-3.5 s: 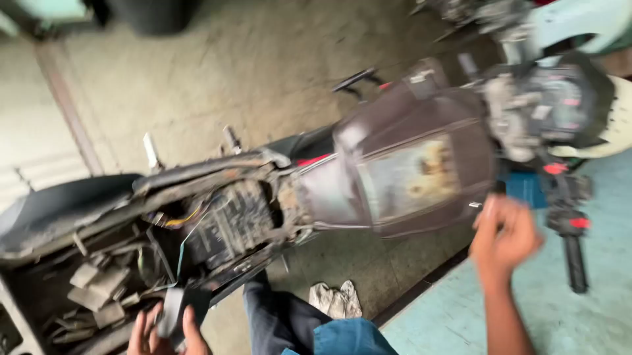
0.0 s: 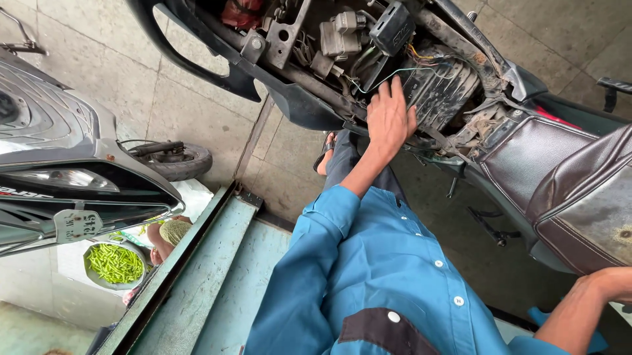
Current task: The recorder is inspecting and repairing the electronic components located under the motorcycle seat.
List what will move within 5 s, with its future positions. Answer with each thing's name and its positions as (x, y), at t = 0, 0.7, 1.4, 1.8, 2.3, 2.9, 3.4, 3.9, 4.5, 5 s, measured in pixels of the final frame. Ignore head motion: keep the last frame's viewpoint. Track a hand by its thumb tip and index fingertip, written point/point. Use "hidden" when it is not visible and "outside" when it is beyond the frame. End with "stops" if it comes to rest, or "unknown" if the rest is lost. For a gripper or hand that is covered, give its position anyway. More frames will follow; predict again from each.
left hand: (413, 109)/(395, 76) (400, 104)/(382, 90) (387, 90)/(384, 88) (386, 95)/(385, 88) (372, 102)/(372, 99) (359, 167)/(378, 136) (322, 173)/(340, 154) (369, 146)/(387, 118) (353, 190)/(370, 164) (301, 176)/(312, 155)
right hand: (620, 254)/outside (424, 118)/(456, 109) (432, 113)/(454, 119) (432, 112)/(445, 122) (408, 125)/(435, 120) (408, 200)/(426, 190) (574, 275)/(595, 285) (625, 266)/(623, 272) (609, 261)/(622, 273) (602, 258)/(619, 267)

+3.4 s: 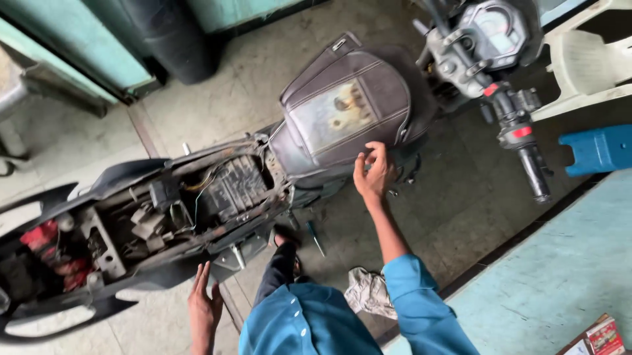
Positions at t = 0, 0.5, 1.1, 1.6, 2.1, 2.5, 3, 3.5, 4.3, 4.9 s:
left hand: (214, 283)/(207, 261) (237, 237)/(222, 215) (248, 268)/(236, 244) (210, 301)/(201, 282) (218, 249)/(216, 224) (228, 249)/(219, 225) (229, 208)/(213, 200) (218, 200)/(208, 202) (209, 199)/(205, 199) (214, 206)/(210, 203)
right hand: (362, 154)/(370, 145) (359, 126)/(364, 127) (355, 132)/(366, 128) (353, 135)/(362, 128) (358, 137)/(364, 132) (356, 147)/(362, 133) (254, 182)/(259, 170) (251, 176)/(258, 161) (250, 182)/(260, 165) (226, 175)/(230, 166)

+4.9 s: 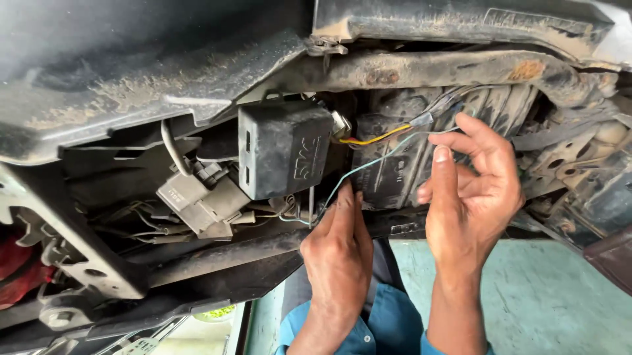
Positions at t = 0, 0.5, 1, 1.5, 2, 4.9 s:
bundle of yellow, pink and green wires: (420, 122) (423, 128) (417, 122) (418, 118) (433, 162) hidden
left hand: (358, 202)/(349, 180) (409, 213)/(409, 169) (408, 198)/(407, 152) (409, 190)/(412, 143) (430, 149)/(412, 100) (491, 134)/(494, 116)
right hand: (442, 148)/(466, 118) (453, 179)/(471, 179) (480, 149)/(487, 125) (516, 141)/(478, 119) (526, 182)/(484, 136) (522, 140)/(509, 135)

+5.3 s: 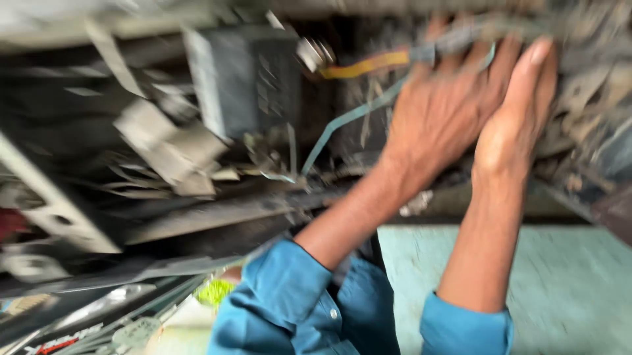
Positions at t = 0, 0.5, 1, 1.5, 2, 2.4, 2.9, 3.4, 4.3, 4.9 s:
bundle of yellow, pink and green wires: (423, 53) (418, 67) (423, 67) (424, 78) (443, 73) (438, 77) (404, 84) stops
left hand: (499, 69)/(506, 27) (406, 159)/(372, 102) (355, 166)/(321, 144) (357, 129)/(319, 115) (347, 124)/(320, 106) (349, 129)/(322, 111) (364, 121)/(352, 156) (382, 126)/(374, 156) (317, 236)/(304, 183) (338, 330)/(332, 301)
right hand: (538, 56)/(533, 20) (518, 44)/(525, 30) (520, 13)/(499, 46) (504, 41)/(485, 42) (510, 56)/(522, 52) (510, 74)/(521, 64) (471, 141)/(507, 114) (397, 162)/(415, 148) (343, 178)/(356, 172) (384, 272)/(373, 265)

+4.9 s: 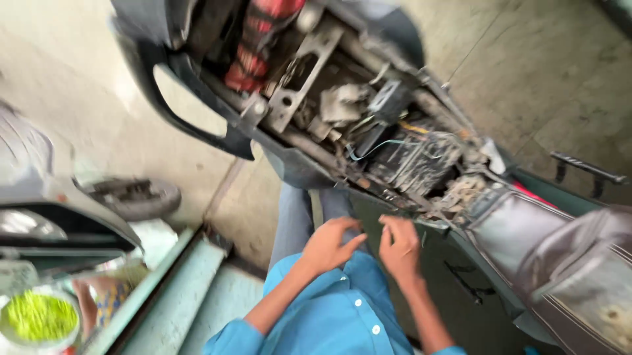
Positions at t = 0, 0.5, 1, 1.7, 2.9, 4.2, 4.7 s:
left hand: (363, 239)/(358, 228) (293, 238)/(290, 226) (203, 201)/(198, 196) (325, 308)/(335, 291) outside (367, 342)/outside (349, 333)/outside
right hand: (386, 228)/(383, 220) (380, 315)/(371, 296) unknown

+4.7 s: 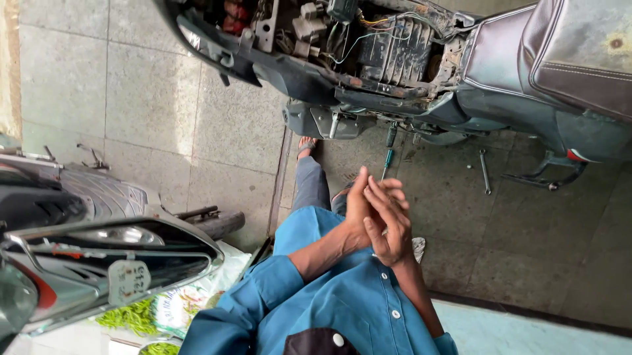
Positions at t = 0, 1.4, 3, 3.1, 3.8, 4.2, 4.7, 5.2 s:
left hand: (363, 166)/(396, 185) outside unknown
right hand: (365, 217)/(371, 186) (343, 131)/(350, 127) (337, 261)/(340, 257) (344, 262)/(346, 257) (349, 252)/(358, 255) (356, 241)/(364, 240) (341, 232)/(348, 233) (359, 199)/(370, 198)

